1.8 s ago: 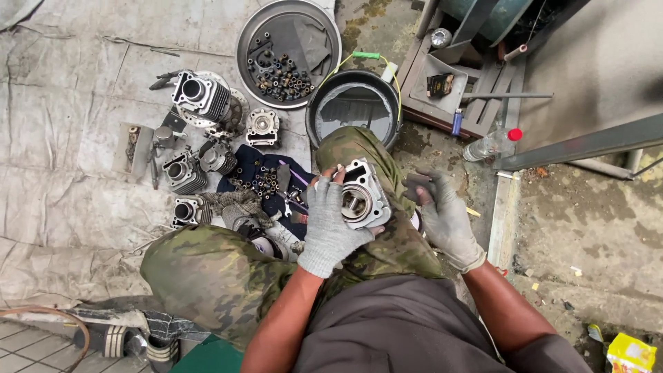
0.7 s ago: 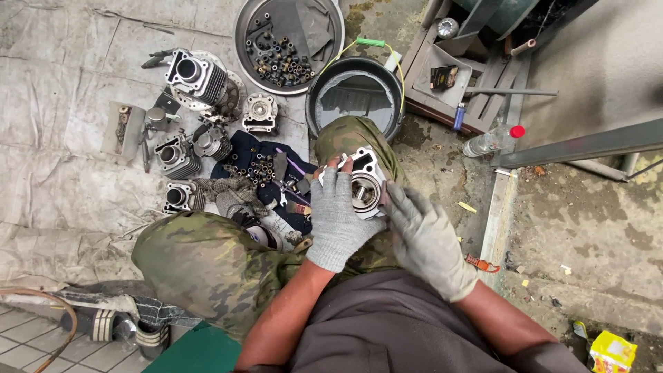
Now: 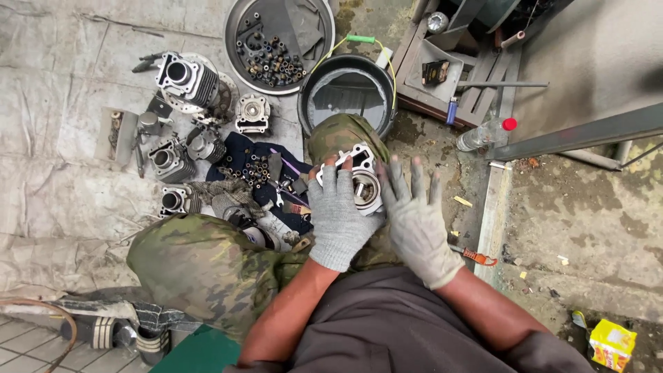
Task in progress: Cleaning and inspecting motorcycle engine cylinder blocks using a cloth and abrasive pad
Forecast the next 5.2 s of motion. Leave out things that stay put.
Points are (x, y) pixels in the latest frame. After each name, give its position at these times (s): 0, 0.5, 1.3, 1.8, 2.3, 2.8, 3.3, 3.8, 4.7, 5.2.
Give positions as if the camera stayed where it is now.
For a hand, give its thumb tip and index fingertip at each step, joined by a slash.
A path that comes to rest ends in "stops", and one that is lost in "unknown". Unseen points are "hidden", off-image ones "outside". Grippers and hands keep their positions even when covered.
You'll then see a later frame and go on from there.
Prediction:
small dark abrasive pad: (381, 194) (380, 197) (378, 194) (376, 188) (377, 196) (404, 185) (383, 187) (378, 188) (378, 176) (394, 147)
left hand: (376, 211)/(351, 158) (373, 208)/(345, 160) (376, 193)/(347, 159) (373, 211)/(345, 159) (372, 212)/(344, 157) (385, 214)/(348, 159) (380, 200)/(348, 157) (372, 204)/(347, 157) (381, 219)/(330, 144) (373, 215)/(339, 143)
right hand: (386, 225)/(377, 167) (368, 244)/(377, 197) (398, 246)/(379, 199) (398, 232)/(372, 185) (397, 234)/(372, 203) (410, 204)/(401, 188) (392, 240)/(379, 195) (396, 243)/(371, 192) (395, 195)/(379, 180) (403, 173)/(390, 154)

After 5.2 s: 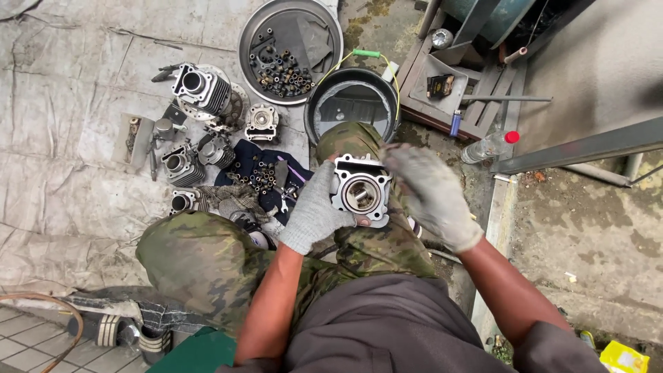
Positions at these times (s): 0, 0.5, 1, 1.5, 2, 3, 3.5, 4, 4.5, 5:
silver finned engine cylinder block: (362, 191) (365, 190) (358, 189) (359, 189) (354, 191) (360, 190) (358, 208) (356, 204) stops
small dark abrasive pad: (392, 155) (382, 160) (371, 164) (383, 141) (422, 208) (391, 193) (408, 200) (385, 197) (384, 211) (380, 171)
left hand: (369, 220)/(340, 150) (339, 174)/(342, 167) (329, 169)/(345, 169) (367, 214)/(328, 166) (381, 214)/(318, 157) (368, 216)/(338, 144) (355, 252)/(334, 163) (357, 238)/(328, 163) (363, 240)/(331, 165) (362, 238)/(333, 162)
right hand: (400, 181)/(388, 162) (398, 180)/(390, 162) (369, 184)/(360, 176) (384, 174)/(371, 150) (419, 217)/(413, 204) (384, 208)/(388, 192) (382, 217)/(377, 204) (381, 234)/(381, 193) (379, 251)/(380, 208) (378, 213)/(377, 176)

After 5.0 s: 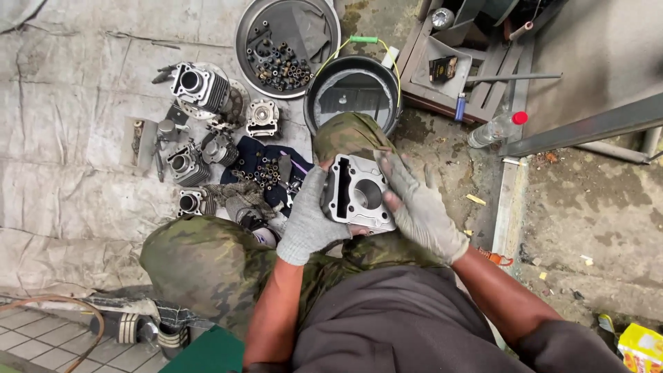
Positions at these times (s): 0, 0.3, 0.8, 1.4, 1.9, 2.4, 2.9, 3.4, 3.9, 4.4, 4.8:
silver finned engine cylinder block: (362, 194) (359, 197) (348, 200) (347, 200) (351, 194) (355, 202) (353, 211) (340, 211) (343, 209) (340, 213) (349, 213)
small dark abrasive pad: (381, 162) (377, 164) (373, 189) (368, 185) (373, 187) (378, 189) (380, 188) (366, 226) (420, 189) (336, 200) (363, 194)
left hand: (366, 231)/(333, 154) (364, 232)/(334, 156) (351, 235)/(325, 161) (347, 233)/(326, 156) (352, 222)/(324, 152) (364, 241)/(324, 169) (371, 248)/(312, 181) (354, 220)/(307, 182) (324, 183)/(333, 189) (359, 246)/(314, 173) (364, 256)/(320, 177)
right hand: (382, 205)/(378, 167) (379, 210)/(372, 170) (375, 228)/(369, 188) (374, 238)/(363, 198) (374, 256)/(351, 240) (386, 230)/(376, 187) (372, 230)/(378, 187) (368, 258)/(366, 222) (413, 195)/(409, 182) (341, 238)/(335, 194) (345, 201)/(347, 175)

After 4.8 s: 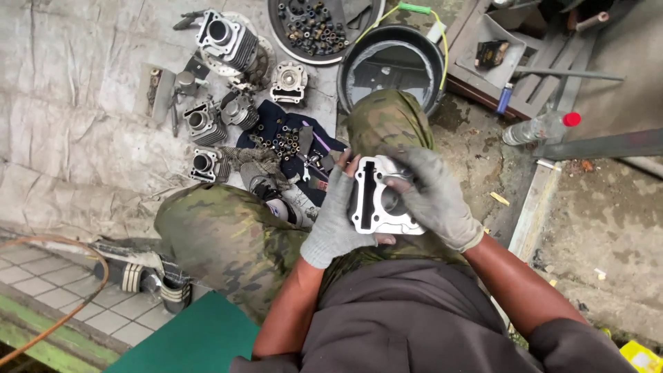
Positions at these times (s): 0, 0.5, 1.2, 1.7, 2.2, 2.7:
silver finned engine cylinder block: (385, 197) (383, 215) (118, 155) (75, 150) (64, 162) (53, 165)
beige checked cloth: (253, 162) (253, 162) (253, 162) (253, 162) (253, 162) (267, 165)
left hand: (395, 244)/(358, 154) (368, 200)/(364, 182) (78, 175)/(93, 130) (28, 170)/(40, 138) (21, 188)/(24, 166) (9, 195)/(17, 174)
right hand: (378, 183)/(386, 156) (382, 195)/(391, 171) (338, 141)/(338, 137) (342, 182)/(344, 180) (290, 193)/(291, 188) (293, 192)/(296, 185)

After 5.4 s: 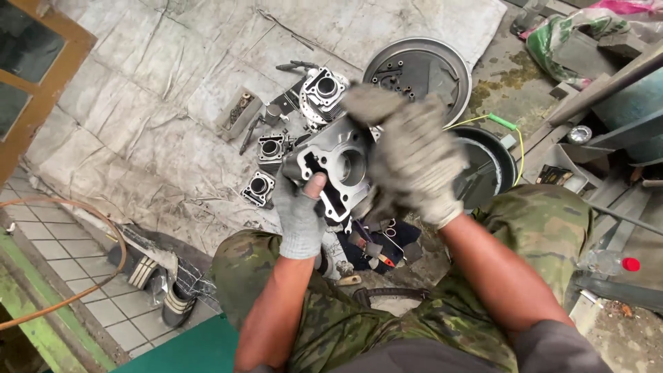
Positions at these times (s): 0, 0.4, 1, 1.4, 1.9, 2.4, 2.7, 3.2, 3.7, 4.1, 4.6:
silver finned engine cylinder block: (337, 169) (337, 149) (322, 194) (328, 196) (338, 197) (350, 190) (343, 189) (289, 155) (292, 160) (289, 159) (286, 166)
beige checked cloth: hidden (371, 191) (384, 179) (364, 177) (374, 180) (424, 148) (397, 154) (358, 217) (366, 198) (347, 181) (339, 185)
left hand: (330, 174)/(304, 159) (324, 184)/(303, 166) (354, 205)/(316, 174) (355, 210)/(320, 174) (362, 214)/(331, 175) (367, 221)/(332, 175) (363, 229)/(313, 178) (272, 171)/(241, 146) (322, 192)/(260, 158) (315, 189)/(254, 156) (314, 197)/(255, 165)

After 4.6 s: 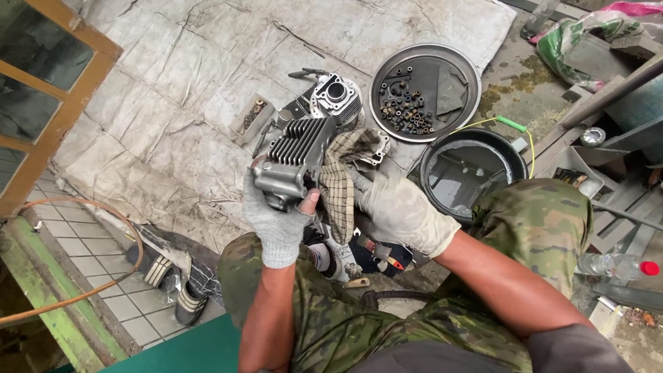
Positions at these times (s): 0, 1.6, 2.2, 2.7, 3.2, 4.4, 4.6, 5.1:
silver finned engine cylinder block: (295, 161) (325, 183) (320, 189) (309, 181) (305, 196) (278, 185) (252, 163) (262, 169)
beige checked cloth: (344, 176) (366, 219) (365, 220) (370, 239) (352, 198) (370, 193) (296, 234) (299, 227)
left hand: (322, 191)/(266, 159) (347, 214)/(293, 175) (349, 234)/(285, 185) (320, 222)/(268, 189) (301, 214)/(271, 178) (261, 194)/(257, 158) (253, 180)/(240, 145) (284, 185)/(248, 159)
right hand: (364, 217)/(352, 191) (336, 229)/(342, 228) (330, 221)/(349, 217) (385, 251)/(368, 191) (350, 227)/(331, 170) (341, 251)/(325, 218) (321, 233)/(312, 225) (324, 230)/(321, 223)

